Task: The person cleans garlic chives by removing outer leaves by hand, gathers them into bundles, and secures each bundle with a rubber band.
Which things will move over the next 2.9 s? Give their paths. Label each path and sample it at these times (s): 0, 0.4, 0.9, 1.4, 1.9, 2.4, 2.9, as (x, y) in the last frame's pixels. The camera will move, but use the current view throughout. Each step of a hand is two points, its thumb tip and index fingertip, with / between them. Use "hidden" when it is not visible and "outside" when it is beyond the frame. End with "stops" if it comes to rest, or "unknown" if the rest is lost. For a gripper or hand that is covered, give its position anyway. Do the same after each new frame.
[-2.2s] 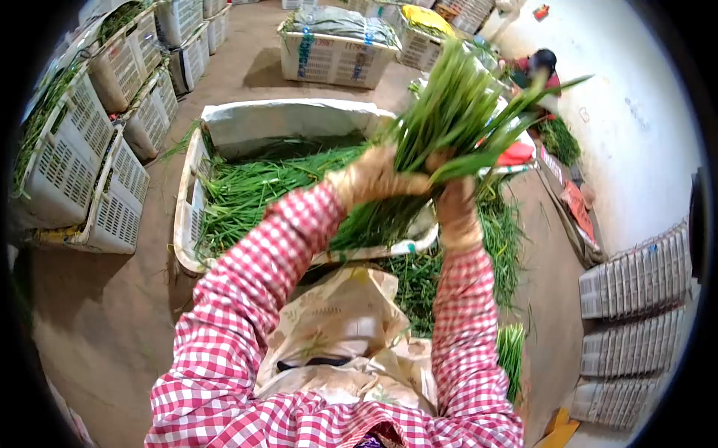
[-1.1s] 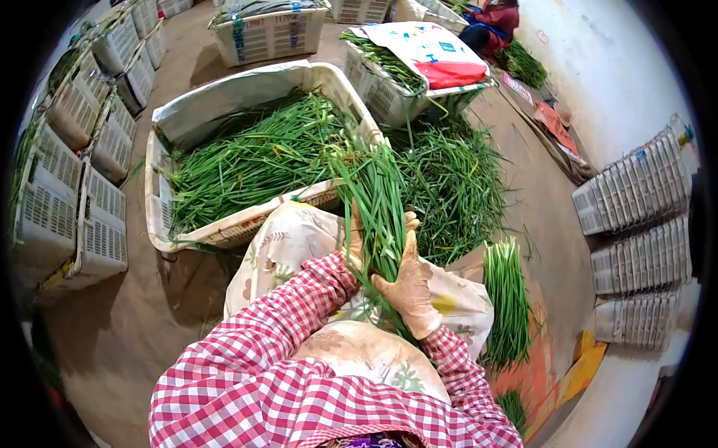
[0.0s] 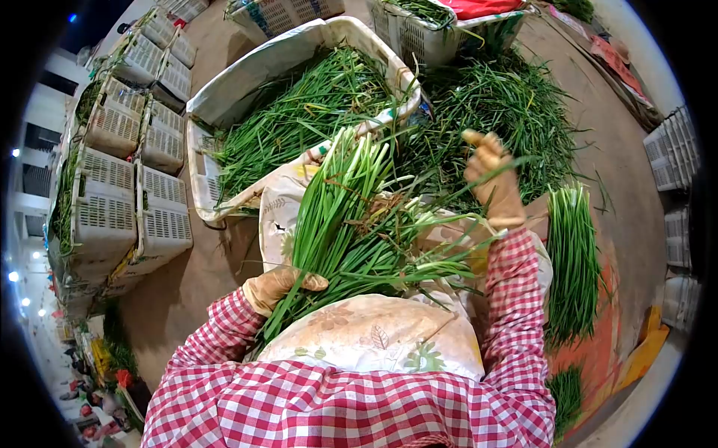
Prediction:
bunch of garlic chives: (337, 218) (334, 213) (336, 220) (332, 219) (330, 217) (325, 222) (323, 223)
left hand: (320, 284)/(330, 274) (325, 279)/(325, 241) (309, 269)/(319, 245) (304, 260)/(319, 243) (291, 244)/(318, 231) (274, 251)/(303, 233) (275, 251)/(307, 235)
right hand: (497, 132)/(478, 131) (493, 134)/(484, 134) (441, 161)/(439, 159) (482, 132)/(491, 124) (421, 197)/(409, 197) (523, 112)/(527, 118) (435, 171)/(438, 176)

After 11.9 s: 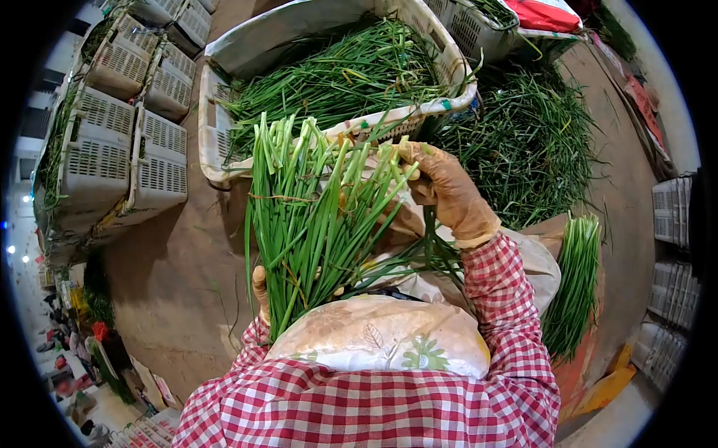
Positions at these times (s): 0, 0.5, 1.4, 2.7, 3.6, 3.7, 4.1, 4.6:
bunch of garlic chives: (303, 224) (292, 224) (293, 219) (291, 224) (271, 232) (274, 229) (258, 225) (271, 207)
handful of loose chive leaves: (435, 230) (547, 151) (446, 214) (436, 202) (506, 168) (494, 169) (497, 165) (529, 137)
left hand: (253, 270)/(298, 242) (246, 273)/(282, 243) (248, 273)/(308, 248) (256, 268)/(296, 249) (243, 255)/(273, 246) (248, 258)/(282, 248) (230, 272)/(258, 249) (274, 247)/(288, 232)
right hand: (415, 145)/(401, 152) (588, 109)/(566, 104) (412, 139)/(420, 170) (417, 156)/(417, 168) (523, 111)/(519, 113) (542, 110)/(528, 115) (573, 122)/(560, 107) unknown

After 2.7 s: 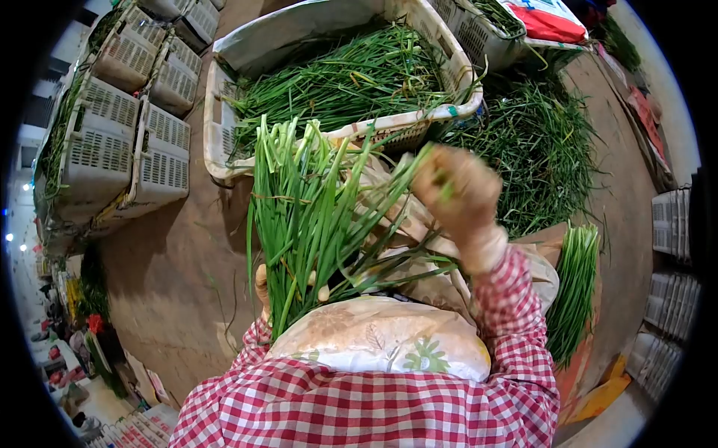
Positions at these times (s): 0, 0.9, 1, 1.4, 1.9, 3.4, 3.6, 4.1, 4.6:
bunch of garlic chives: (297, 224) (275, 232) (278, 228) (262, 224) (277, 206) (307, 210) (294, 221) (297, 217) (320, 211)
handful of loose chive leaves: (443, 207) (510, 176) (499, 177) (502, 173) (539, 148) (406, 205) (505, 181) (426, 188) (416, 234)
left hand: (260, 267)/(301, 249) (246, 254)/(276, 245) (251, 256)/(285, 247) (233, 270)/(261, 248) (279, 246)/(293, 231) (297, 271)/(311, 229) (280, 264)/(300, 247) (272, 270)/(305, 256) (298, 299)/(308, 252)
right hand: (426, 162)/(425, 173) (528, 121)/(524, 123) (547, 121)/(533, 125) (577, 133)/(565, 119) unknown

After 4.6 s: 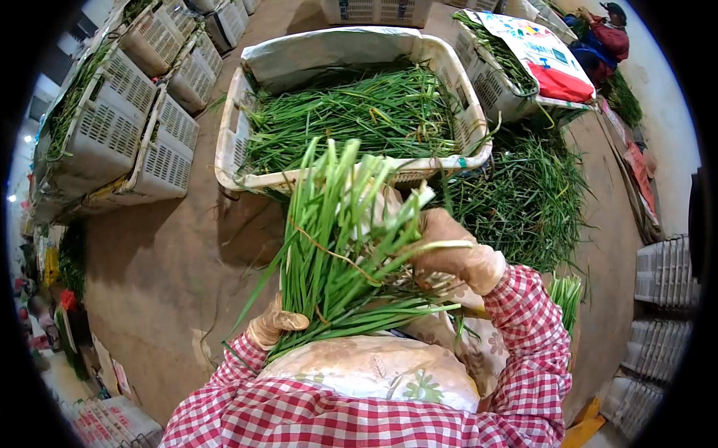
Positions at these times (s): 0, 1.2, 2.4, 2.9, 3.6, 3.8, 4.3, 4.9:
bunch of garlic chives: (331, 241) (314, 245) (325, 254) (323, 257) (309, 260) (309, 259) (309, 253) (286, 255)
handful of loose chive leaves: (421, 274) (429, 282) (516, 199) (535, 238) (473, 236) (471, 220) (494, 209) (599, 245)
left hand: (299, 323)/(313, 279) (296, 298)/(310, 290) (285, 304)/(321, 286) (278, 300)/(329, 277) (266, 289)/(310, 270) (264, 294)/(308, 271) (264, 291)/(305, 270) (251, 292)/(291, 266)
right hand: (404, 253)/(400, 241) (375, 367)/(365, 346) (451, 225)/(445, 219) (441, 247)/(439, 207) (436, 241)/(429, 192) (395, 247)/(387, 198) (442, 246)/(429, 235) (505, 157)/(511, 131)

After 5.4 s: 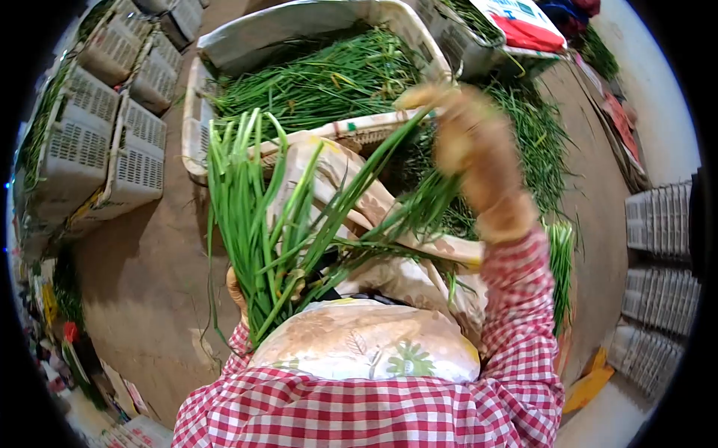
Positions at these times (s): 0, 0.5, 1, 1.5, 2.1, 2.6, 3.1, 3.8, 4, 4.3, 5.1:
bunch of garlic chives: (258, 230) (258, 224) (275, 213) (282, 204) (300, 205) (320, 195) (337, 212) (362, 230) (362, 221) (377, 217) (378, 228)
handful of loose chive leaves: (426, 202) (580, 100) (404, 223) (500, 145) (414, 177) (405, 210) (501, 92) (471, 173) (484, 160) (483, 219) (527, 125)
left hand: (222, 270)/(274, 244) (226, 270)/(263, 243) (248, 269)/(296, 237) (259, 275)/(296, 244) (272, 294)/(295, 243) (314, 292)/(308, 218) (326, 282)/(325, 259) (340, 293)/(345, 269) (344, 291)/(346, 259) (356, 284)/(358, 253) (346, 292)/(341, 245)
right hand: (455, 101)/(425, 100) (639, 107)/(614, 81) (356, 154)/(348, 161) (603, 98)/(578, 83) (453, 81)/(434, 101) (379, 142)/(385, 90) (505, 90)/(498, 64) (419, 194)/(407, 181) (473, 137)/(469, 128) (436, 159)/(438, 131) (516, 116)/(527, 95)

